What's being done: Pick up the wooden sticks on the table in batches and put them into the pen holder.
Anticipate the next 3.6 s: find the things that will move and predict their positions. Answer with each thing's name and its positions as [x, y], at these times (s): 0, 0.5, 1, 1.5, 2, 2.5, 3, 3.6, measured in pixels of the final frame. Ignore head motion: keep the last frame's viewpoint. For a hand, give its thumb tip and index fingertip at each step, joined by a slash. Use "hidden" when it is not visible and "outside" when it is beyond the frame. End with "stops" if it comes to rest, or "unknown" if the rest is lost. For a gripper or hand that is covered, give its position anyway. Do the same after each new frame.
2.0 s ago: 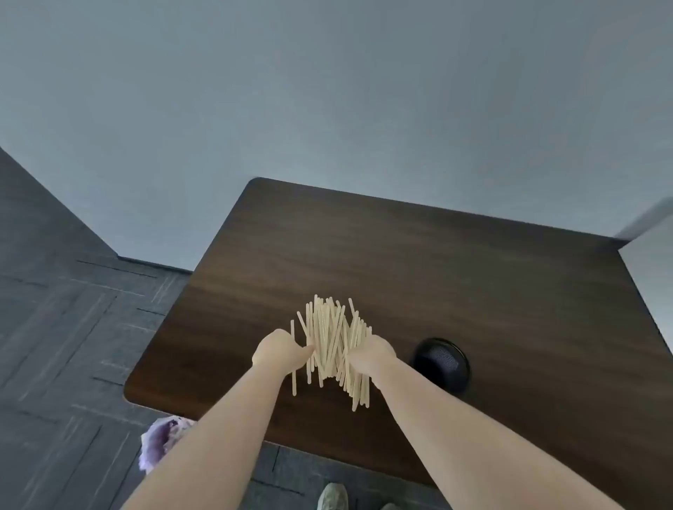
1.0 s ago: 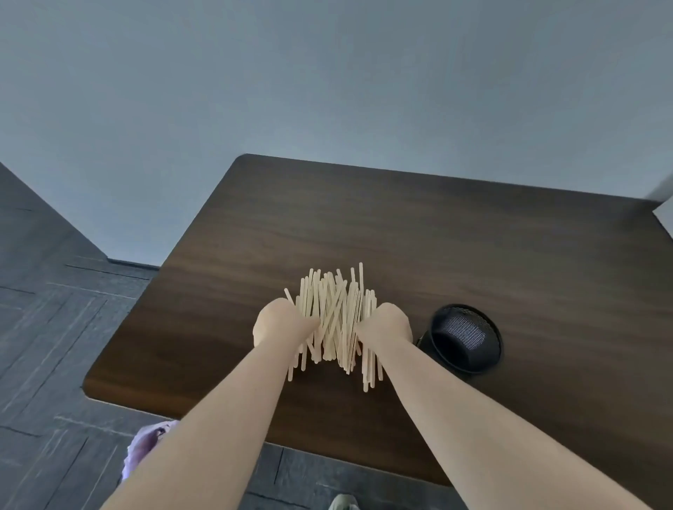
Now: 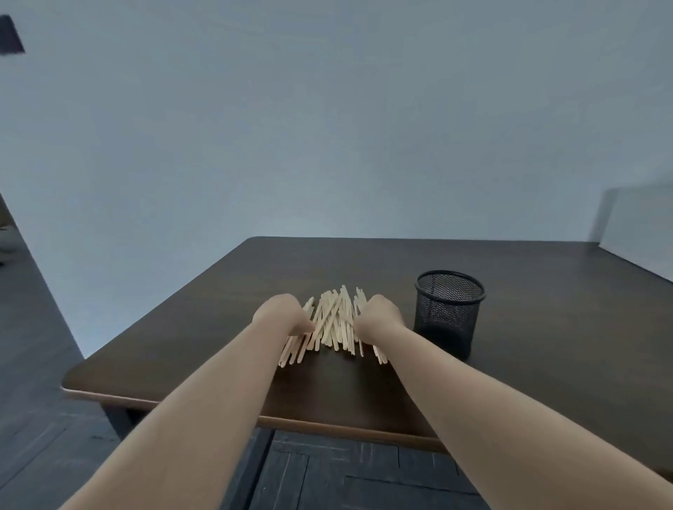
bunch of wooden sticks: [299, 331] [291, 307] [277, 267] [281, 283] [289, 299] [320, 242] [433, 229] [427, 291]
bunch of wooden sticks: [370, 326] [366, 304] [360, 275] [370, 290] [364, 297] [383, 254] [478, 238] [459, 288]
left hand: [304, 325]/[292, 326] [283, 320]/[286, 314] [283, 259]/[282, 288] [295, 271]/[284, 304] [299, 262]/[291, 294] [331, 215]/[320, 235] [444, 206]/[436, 214] [446, 221]/[438, 229]
right hand: [369, 322]/[368, 323] [367, 311]/[369, 305] [346, 258]/[359, 286] [348, 271]/[368, 304] [343, 264]/[361, 290] [367, 212]/[382, 241] [458, 201]/[477, 221] [451, 213]/[451, 231]

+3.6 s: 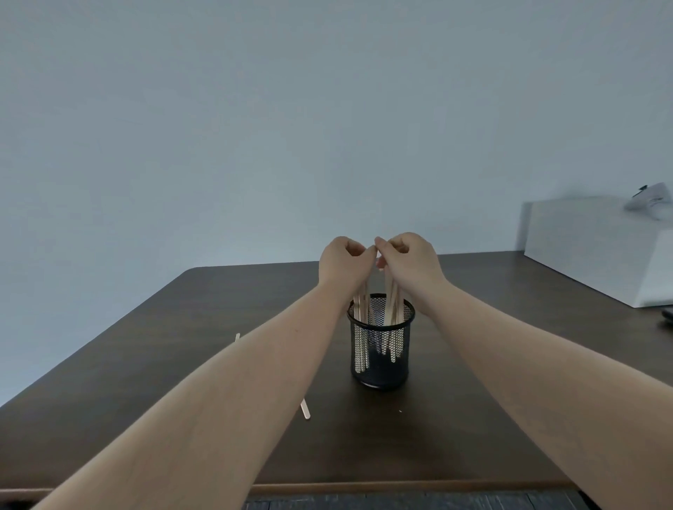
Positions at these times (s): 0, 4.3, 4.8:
bunch of wooden sticks: hidden [232, 332] [222, 317]
bunch of wooden sticks: hidden [283, 328] [299, 313]
left hand: [374, 244]/[367, 252] [223, 351]/[226, 340] [224, 313]/[221, 326]
right hand: [378, 236]/[381, 253] [284, 341]/[280, 350] [289, 322]/[302, 322]

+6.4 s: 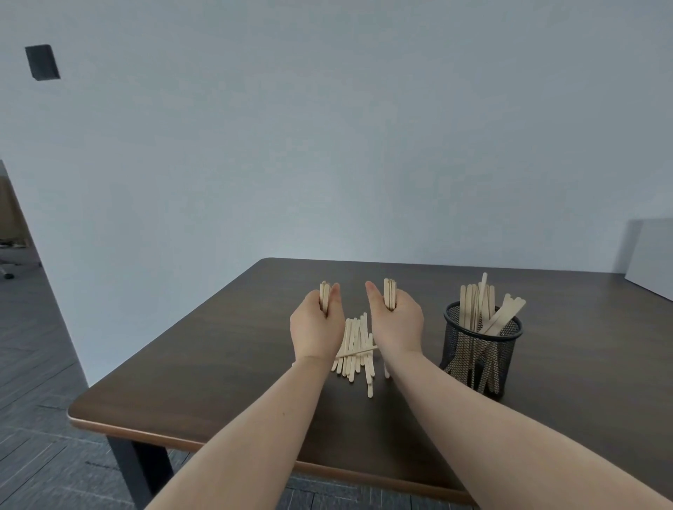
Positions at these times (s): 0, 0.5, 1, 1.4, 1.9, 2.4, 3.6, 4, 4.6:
bunch of wooden sticks: [324, 321] [359, 266] [463, 256] [460, 288] hidden hidden hidden hidden hidden
bunch of wooden sticks: [389, 321] [417, 270] [515, 261] [493, 308] hidden hidden hidden hidden hidden
bunch of wooden sticks: hidden hidden hidden hidden [340, 351] [340, 351] [332, 342] [334, 337] [327, 334]
bunch of wooden sticks: hidden hidden hidden hidden [363, 348] [363, 348] [365, 345] [369, 341] [367, 329]
left hand: [333, 285]/[326, 317] [371, 229]/[361, 259] [478, 212]/[471, 241] [474, 230]/[469, 257] [382, 240]/[345, 239] [349, 357]/[321, 355] [336, 348]/[324, 346] [334, 344]/[325, 342] [331, 345]/[323, 337]
right hand: [373, 281]/[389, 313] [402, 228]/[417, 255] [500, 221]/[519, 243] [485, 228]/[489, 243] [448, 202]/[455, 200] [374, 340]/[380, 338] [356, 349]/[358, 340] [370, 346]/[373, 347] [370, 346]/[372, 348]

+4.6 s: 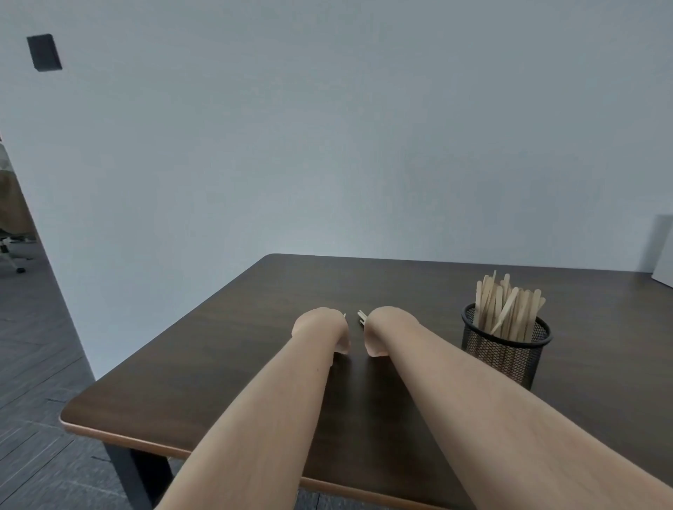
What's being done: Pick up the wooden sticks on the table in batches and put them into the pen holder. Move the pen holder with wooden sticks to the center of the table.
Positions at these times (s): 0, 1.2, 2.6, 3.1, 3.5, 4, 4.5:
bunch of wooden sticks: [334, 334] [322, 286] [333, 305] [446, 241] [487, 262] [489, 315] hidden
bunch of wooden sticks: [376, 330] [387, 292] [397, 308] [498, 220] [541, 260] [518, 318] hidden
left hand: [338, 346]/[329, 338] [326, 280]/[326, 297] [343, 272]/[335, 302] [468, 196]/[458, 223] [513, 214]/[501, 243] [507, 219]/[504, 239] [380, 232]/[381, 249]
right hand: [380, 348]/[382, 350] [384, 288]/[383, 307] [379, 272]/[396, 303] [479, 174]/[489, 208] [527, 210]/[532, 246] [523, 221]/[515, 246] [508, 263]/[505, 250]

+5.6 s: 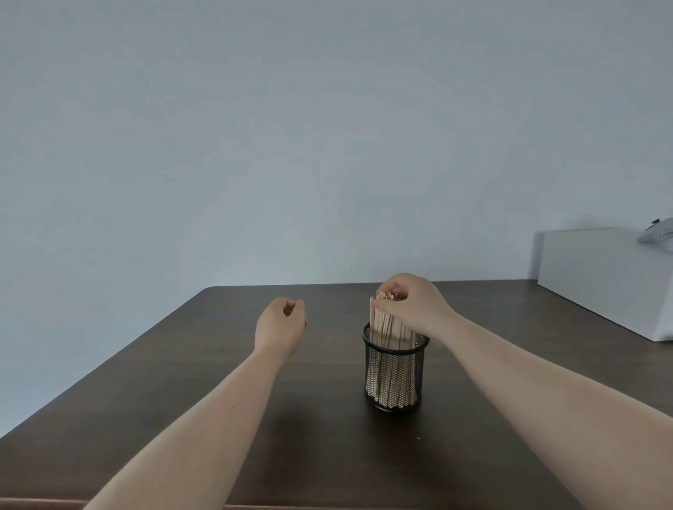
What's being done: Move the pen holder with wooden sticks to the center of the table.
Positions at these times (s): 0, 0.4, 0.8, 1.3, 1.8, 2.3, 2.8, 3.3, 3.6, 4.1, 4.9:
black mesh pen holder: [394, 368] [394, 368] [394, 368] [394, 368] [393, 367] [396, 345] [387, 347] [376, 344] [386, 334] [371, 336] [379, 330]
left hand: [295, 301]/[301, 313] [300, 303]/[307, 317] [305, 301]/[313, 313] [309, 304]/[317, 318] [312, 310]/[319, 324] [308, 313]/[316, 327] [305, 317]/[313, 331] [300, 324]/[308, 340] [306, 327]/[314, 343] [303, 330]/[310, 344] [315, 325]/[322, 340]
right hand: [373, 298]/[375, 291] [369, 300]/[369, 301] [379, 298]/[363, 299] [373, 290]/[367, 284] [397, 378]/[386, 342] [368, 348]/[410, 323] [402, 382]/[412, 325] [371, 364]/[376, 335] [354, 335]/[409, 319] [372, 372]/[384, 323] [376, 370]/[394, 326]

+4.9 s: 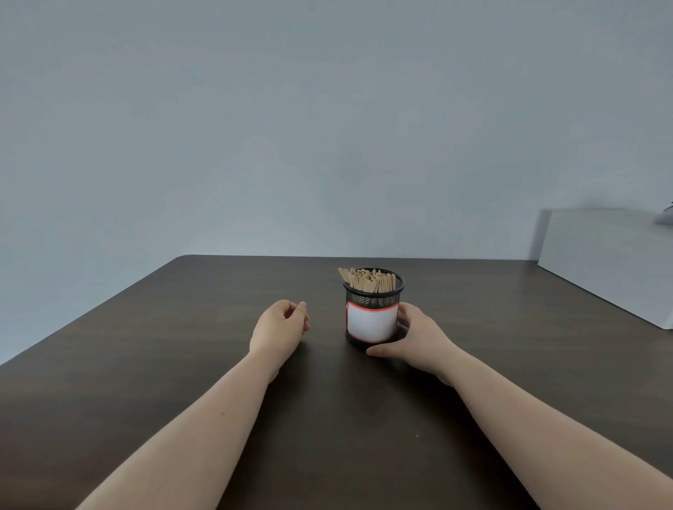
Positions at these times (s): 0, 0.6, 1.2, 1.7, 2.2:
black mesh pen holder: [372, 309] [365, 287] [360, 260] [360, 253] [361, 252]
left hand: [298, 300]/[306, 318] [315, 280]/[319, 294] [324, 261]/[327, 272] [331, 257]/[333, 268] [333, 257]/[335, 268]
right hand: [367, 353]/[388, 305] [357, 318]/[373, 290] [353, 284]/[362, 266] [355, 275]/[362, 259] [356, 274]/[362, 256]

